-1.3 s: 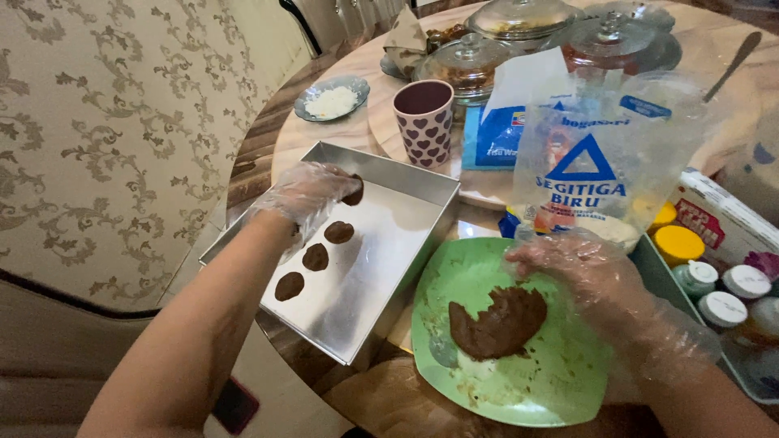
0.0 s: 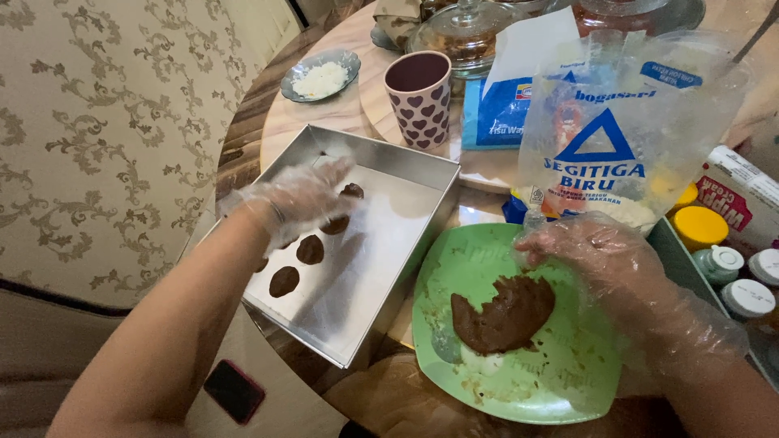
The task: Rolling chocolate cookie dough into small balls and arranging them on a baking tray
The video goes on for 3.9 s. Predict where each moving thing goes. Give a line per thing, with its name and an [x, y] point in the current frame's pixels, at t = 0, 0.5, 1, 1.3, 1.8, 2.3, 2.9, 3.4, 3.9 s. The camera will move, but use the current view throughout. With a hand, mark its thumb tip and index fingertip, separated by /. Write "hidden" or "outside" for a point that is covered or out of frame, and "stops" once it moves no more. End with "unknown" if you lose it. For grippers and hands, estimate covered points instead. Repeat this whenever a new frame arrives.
left hand: [359, 200]/[349, 159] [373, 231]/[361, 189] [365, 208]/[353, 172] [342, 240]/[322, 179] [354, 260]/[344, 218] [356, 267]/[345, 219] [347, 267]/[346, 226] [358, 268]/[346, 221] [357, 269]/[345, 221]

